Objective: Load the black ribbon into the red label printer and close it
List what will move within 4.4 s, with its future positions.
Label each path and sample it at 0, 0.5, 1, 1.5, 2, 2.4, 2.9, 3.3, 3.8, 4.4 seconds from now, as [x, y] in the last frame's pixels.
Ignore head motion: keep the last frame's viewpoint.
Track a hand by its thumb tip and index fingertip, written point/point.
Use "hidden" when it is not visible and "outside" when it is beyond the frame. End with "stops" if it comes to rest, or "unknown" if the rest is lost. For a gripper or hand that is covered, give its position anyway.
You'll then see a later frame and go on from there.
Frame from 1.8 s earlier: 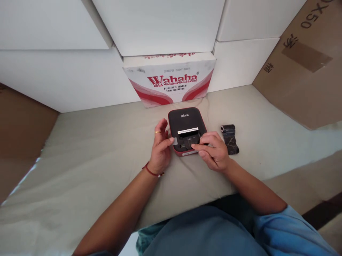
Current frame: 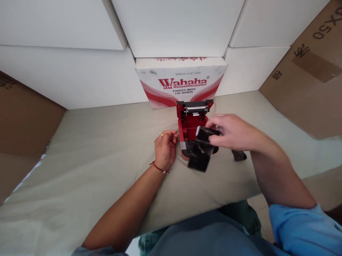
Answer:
black ribbon roll: [207, 134] [216, 129] stops
black ribbon roll: [239, 154] [239, 154] [214, 141] [193, 130] [192, 134] [195, 132] [195, 132] [195, 132] hidden hidden
left hand: [172, 131]/[172, 133] [175, 134]/[176, 136] [177, 135]/[176, 134] [176, 133]/[176, 132] [177, 133]/[177, 132] [183, 148]/[188, 143] [201, 159]/[212, 151] [200, 157]/[211, 151] [199, 158]/[212, 151] [186, 150]/[179, 136]
right hand: [211, 136]/[208, 133] [227, 131]/[222, 125] unknown

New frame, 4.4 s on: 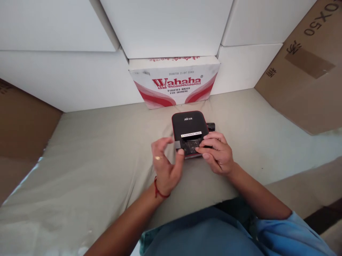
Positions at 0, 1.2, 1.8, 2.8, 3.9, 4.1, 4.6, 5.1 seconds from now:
black ribbon roll: [211, 127] hidden hidden hidden hidden [194, 130] [189, 130] [188, 131]
black ribbon roll: hidden [189, 131] [187, 131] [208, 128] hidden hidden hidden [229, 130]
left hand: [180, 149]/[173, 135] [162, 130]/[164, 136] [167, 129]/[168, 129] [168, 130]/[168, 129] [171, 134]/[170, 133] [171, 134]/[170, 134] [172, 131]/[172, 130] [178, 144]/[184, 140]
right hand: [202, 154]/[194, 152] [195, 126]/[193, 129] [192, 130]/[189, 126] [209, 134]/[207, 132] unknown

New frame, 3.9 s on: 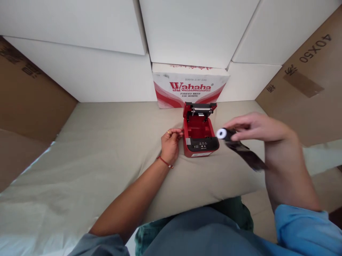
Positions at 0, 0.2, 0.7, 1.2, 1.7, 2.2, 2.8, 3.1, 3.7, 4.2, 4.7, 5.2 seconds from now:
black ribbon roll: hidden [203, 130] [198, 129] [198, 130] [198, 130] [198, 130] [198, 130] [198, 130] [198, 130] [198, 130] [197, 130] [221, 124]
left hand: [180, 132]/[179, 131] [180, 132]/[179, 132] [181, 130]/[181, 129] [189, 140]/[194, 137] [201, 155]/[211, 147] [199, 156]/[214, 147] [201, 154]/[211, 149] [188, 143]/[184, 130] [190, 140]/[177, 116] [175, 126]/[175, 122] [171, 122]/[175, 132] [178, 127]/[176, 127]

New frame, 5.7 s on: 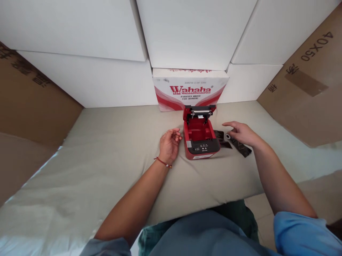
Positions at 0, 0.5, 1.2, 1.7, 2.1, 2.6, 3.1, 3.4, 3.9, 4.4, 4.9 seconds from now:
black ribbon roll: [231, 137] [257, 139] [197, 131] stops
left hand: [175, 127]/[178, 130] [176, 125]/[176, 139] [179, 127]/[178, 139] [179, 127]/[178, 139] [206, 158]/[208, 152] [204, 154]/[212, 149] [200, 156]/[212, 150] [201, 156]/[212, 151] [188, 152]/[193, 145] [183, 146]/[188, 146] [185, 146]/[188, 148]
right hand: [227, 134]/[220, 127] [257, 146]/[248, 137] [200, 132]/[195, 128] [206, 145]/[198, 144] [212, 157]/[204, 151] [228, 99]/[213, 99] [216, 132]/[205, 135] [216, 133]/[206, 134] [216, 156]/[206, 153] [213, 154]/[205, 153] [221, 148]/[211, 148]

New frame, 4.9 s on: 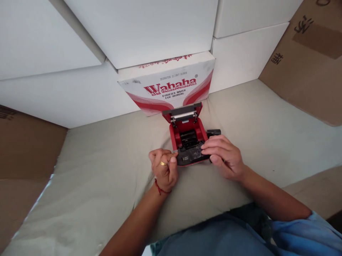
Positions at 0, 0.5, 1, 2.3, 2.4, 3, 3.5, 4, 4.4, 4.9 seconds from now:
black ribbon roll: [214, 133] [214, 133] [214, 133] [197, 136] [192, 133] [189, 133] [188, 137] stops
black ribbon roll: [188, 138] [188, 136] [192, 131] [230, 135] stops
left hand: [172, 158]/[178, 158] [154, 137]/[159, 154] [155, 136]/[164, 141] [164, 138]/[168, 136] [165, 138]/[169, 137] [166, 139]/[171, 137] [163, 139]/[167, 136] [195, 164]/[201, 158] [193, 162]/[199, 160] [192, 163]/[200, 159]
right hand: [213, 158]/[201, 157] [194, 131]/[193, 136] [197, 137]/[195, 131] [197, 141]/[190, 136] [194, 135]/[189, 131] [191, 133]/[188, 127] [190, 132]/[190, 136] [204, 166]/[193, 154] [216, 102]/[208, 93] [208, 130]/[196, 132]

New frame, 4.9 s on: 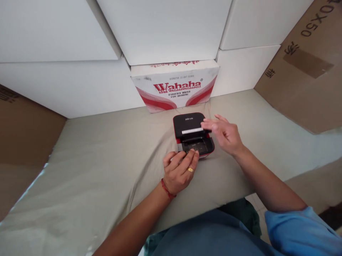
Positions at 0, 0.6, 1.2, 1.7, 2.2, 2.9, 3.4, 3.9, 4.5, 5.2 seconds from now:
black ribbon roll: [191, 134] [191, 134] [191, 134] [191, 134] [191, 134] [191, 134] [191, 134] [191, 133] [215, 131] [215, 135]
black ribbon roll: [230, 133] [230, 133] [230, 133] [230, 133] [230, 133] [230, 133] [230, 133] [230, 133] [230, 133] [257, 134]
left hand: [194, 157]/[203, 153] [193, 156]/[200, 155] [194, 156]/[201, 152] [193, 151]/[185, 129] [172, 147]/[165, 131] [180, 142]/[167, 122] [163, 131]/[166, 134] [154, 131]/[167, 130] [171, 132]/[167, 136] [173, 139]/[168, 142]
right hand: [212, 126]/[200, 128] [212, 135]/[200, 135] [210, 134]/[199, 135] [209, 134]/[199, 135] [202, 162]/[192, 154] [202, 160]/[195, 159] [199, 130]/[197, 134] [196, 133]/[194, 130] [217, 133]/[215, 129] [246, 138]/[238, 128]

